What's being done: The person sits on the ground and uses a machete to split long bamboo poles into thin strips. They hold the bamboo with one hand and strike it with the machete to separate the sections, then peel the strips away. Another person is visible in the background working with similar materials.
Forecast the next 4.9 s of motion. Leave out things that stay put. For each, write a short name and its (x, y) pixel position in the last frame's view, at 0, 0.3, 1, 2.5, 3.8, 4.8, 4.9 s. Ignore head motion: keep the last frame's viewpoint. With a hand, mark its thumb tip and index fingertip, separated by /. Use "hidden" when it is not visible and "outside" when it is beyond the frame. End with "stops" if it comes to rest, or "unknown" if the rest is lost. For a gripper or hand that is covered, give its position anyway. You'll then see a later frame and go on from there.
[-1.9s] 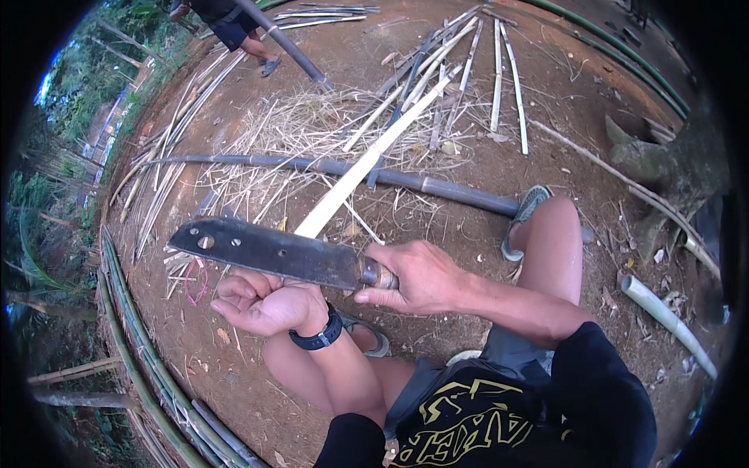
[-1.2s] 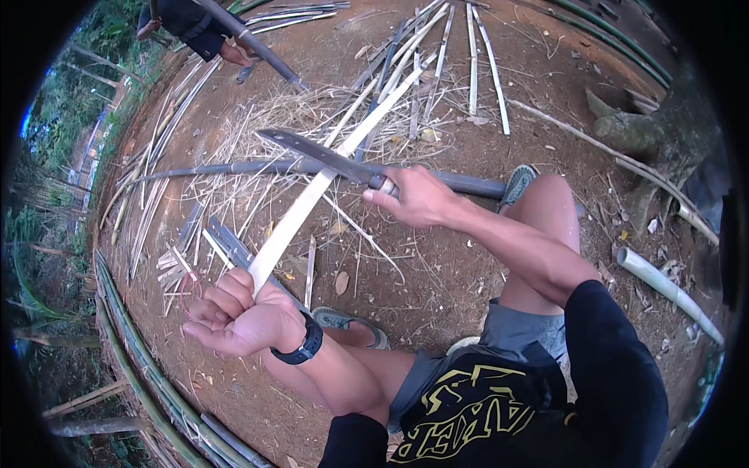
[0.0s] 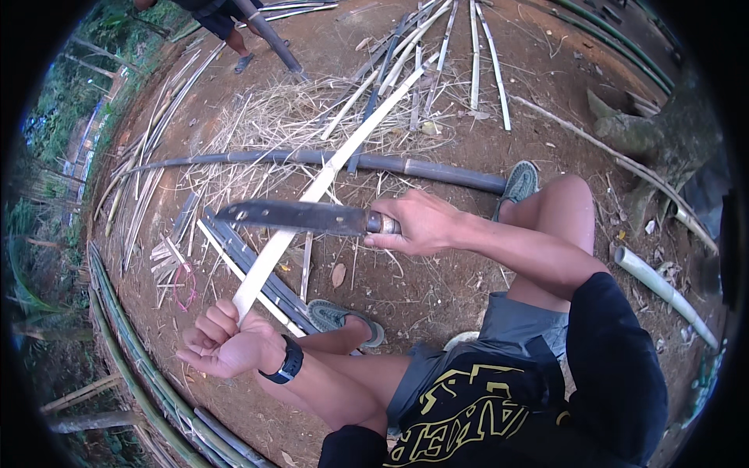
machete with wooden handle: (314, 218) (353, 164) (331, 218) (297, 227) (330, 240) (346, 208) (318, 241)
long flat bamboo strip: (318, 187) (318, 198) (309, 230) (308, 216) (297, 271) (276, 263) (273, 265)
left hand: (174, 351)/(210, 350) (172, 383)/(205, 376) (164, 450)/(184, 440) (169, 409)/(170, 360) outside (178, 400)/(176, 370) (171, 421)/(169, 390)
right hand: (375, 229)/(386, 219) (392, 197)/(404, 191) (388, 229)/(404, 219) (342, 257)/(360, 244) (388, 238)/(400, 233) (378, 232)/(394, 228) (365, 255)/(376, 242)

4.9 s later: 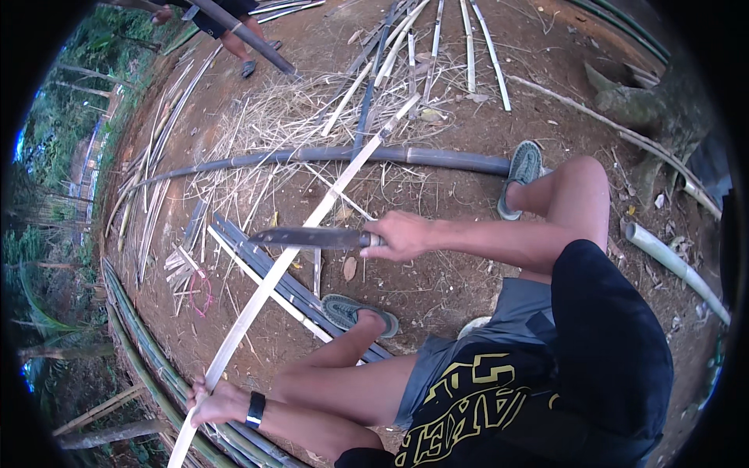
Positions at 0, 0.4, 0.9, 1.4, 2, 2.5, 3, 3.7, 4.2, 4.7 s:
machete with wooden handle: (321, 239) (356, 201) (354, 210) (299, 303) (343, 230) (332, 247) (325, 286) (443, 159) (403, 180) (299, 305)
long flat bamboo strip: (281, 266) (298, 283) (299, 278) (302, 280) (300, 284) (302, 284) (312, 271) (310, 289) (289, 273) (264, 347)
left hand: (192, 425)/(188, 395) outside outside outside outside outside outside outside (169, 418)/(176, 394) unknown
right hand: (368, 249)/(379, 235) (383, 226)/(394, 224) (391, 230)/(403, 231) (360, 289)/(365, 276) (385, 252)/(399, 250) (383, 256)/(394, 252) (383, 270)/(394, 265) (454, 180)/(467, 178) (421, 208)/(430, 211) (370, 304)/(361, 294)

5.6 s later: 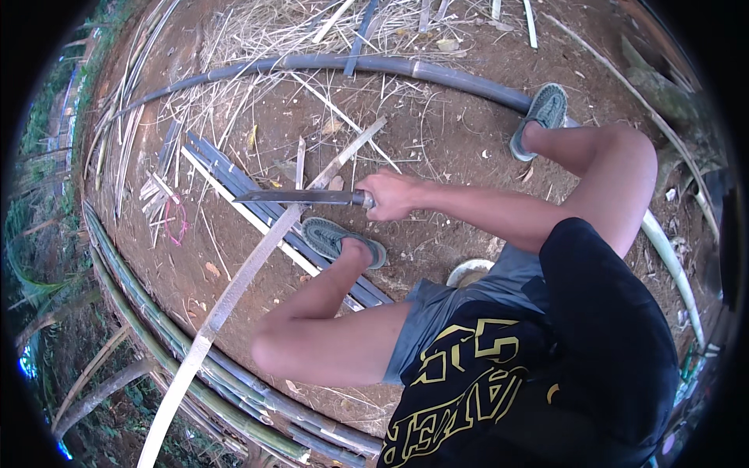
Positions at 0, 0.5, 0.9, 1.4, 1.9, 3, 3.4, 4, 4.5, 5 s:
machete with wooden handle: (309, 197) (334, 172) (321, 175) (303, 211) (324, 180) (408, 136) (383, 144) (373, 147) (420, 139) (412, 102)
long flat bamboo strip: (238, 288) (239, 275) (241, 267) (240, 277) (239, 271) (236, 266) (234, 265) (241, 264) (252, 269) (148, 154)
right hand: (383, 208)/(380, 202) (398, 179)/(395, 175) (392, 190)/(391, 186) (385, 207)/(382, 205) (399, 192)/(395, 190) (434, 164)/(435, 162) (425, 169)/(424, 167) (418, 163)/(418, 160) (460, 166)/(460, 162) (443, 108)/(458, 94)

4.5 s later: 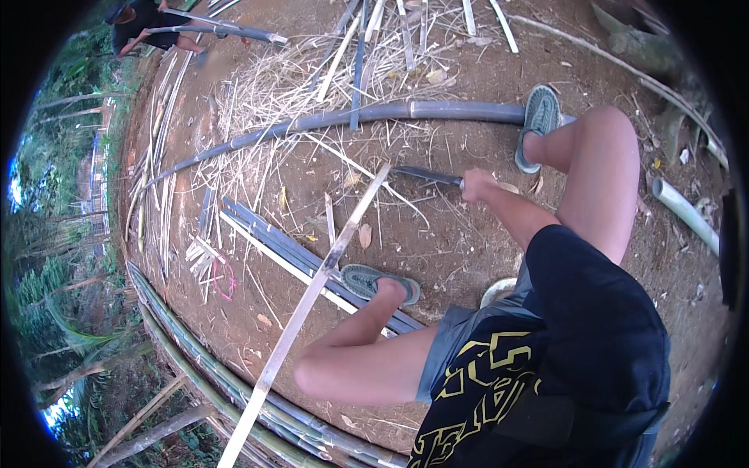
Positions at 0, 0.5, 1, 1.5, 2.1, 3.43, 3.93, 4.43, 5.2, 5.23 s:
machete with wooden handle: (431, 175) (406, 151) (395, 122) (373, 110) (383, 65) (409, 34) (297, 151) (283, 180) (291, 179) (294, 154)
long flat bamboo strip: (298, 316) (192, 230) (215, 226) (222, 215) (310, 184) (300, 181) (260, 150) (269, 153) stops
left hand: outside outside/(187, 466) (178, 329)/(184, 288) (199, 257)/(219, 229) (285, 176)/(308, 158) outside/(224, 460) (171, 335)/(219, 330) (178, 315)/(213, 318) (175, 342)/(210, 341) (173, 349)/(210, 346)
right hand: (472, 194)/(472, 189) (433, 150)/(445, 132) (420, 137)/(437, 154) (395, 126)/(411, 143) (374, 96)/(381, 101) (379, 65)/(381, 64) (370, 180)/(383, 150) (367, 192)/(383, 171) (388, 179)/(395, 164) (389, 168)/(397, 155)

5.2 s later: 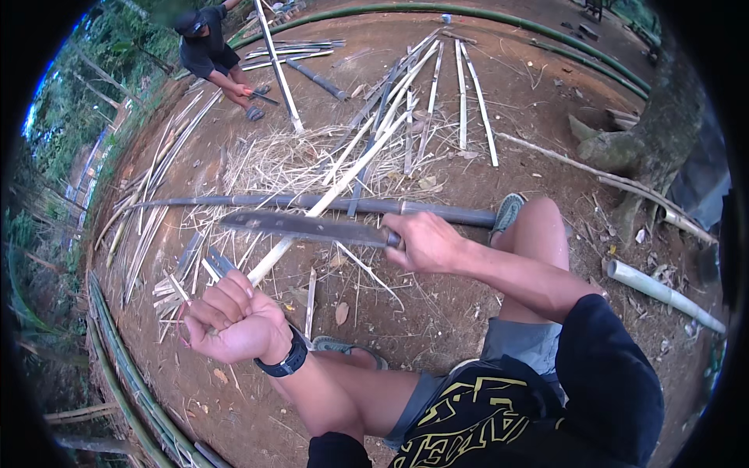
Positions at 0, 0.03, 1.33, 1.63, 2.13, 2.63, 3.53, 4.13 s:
machete with wooden handle: (318, 229) (325, 210) (361, 194) (339, 214) (352, 222) (366, 216) (402, 189) (376, 203)
long flat bamboo strip: (329, 197) (335, 195) (327, 224) (309, 245) (302, 272) (310, 280) (301, 280) (300, 276)
left hand: (185, 319)/(224, 330) (183, 323)/(222, 335) (149, 417)/(187, 427) (141, 439)/(177, 454) (142, 462)/outside outside outside outside
right hand: (394, 244)/(400, 235) (395, 237)/(402, 229) (412, 222)/(411, 217) (399, 236)/(404, 229) (410, 231)/(414, 225) (418, 226)/(423, 222) (391, 203)/(398, 215) (336, 216)/(335, 216)

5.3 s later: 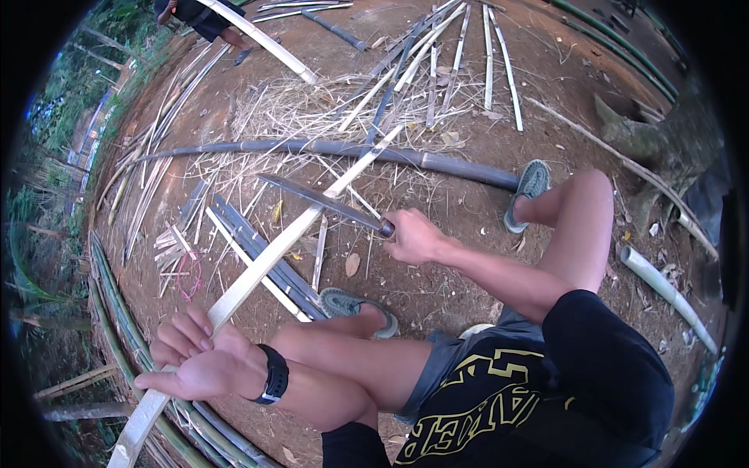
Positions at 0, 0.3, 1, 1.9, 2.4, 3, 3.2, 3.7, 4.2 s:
machete with wooden handle: (332, 205) (331, 201) (356, 189) (355, 210) (347, 176) (342, 182) (322, 184) (303, 214) (361, 149)
long flat bamboo strip: (263, 266) (262, 261) (264, 264) (276, 258) (273, 247) (255, 227) (259, 223) (269, 229) (287, 213)
left hand: (134, 389)/(181, 370) (139, 375)/(186, 357) (140, 380)/(182, 362) (142, 398)/(173, 385) (146, 415)/(165, 383) (130, 367)/(135, 279) (131, 381)/(177, 322) (146, 401)/(193, 337) (147, 401)/(195, 336)
right hand: (394, 247)/(389, 238) (390, 240)/(383, 231) (403, 235)/(399, 228) (416, 226)/(414, 222) (390, 218)/(398, 213) (387, 228)/(408, 223) (375, 216)/(402, 218) (374, 236)/(395, 235) (395, 191)/(412, 201)

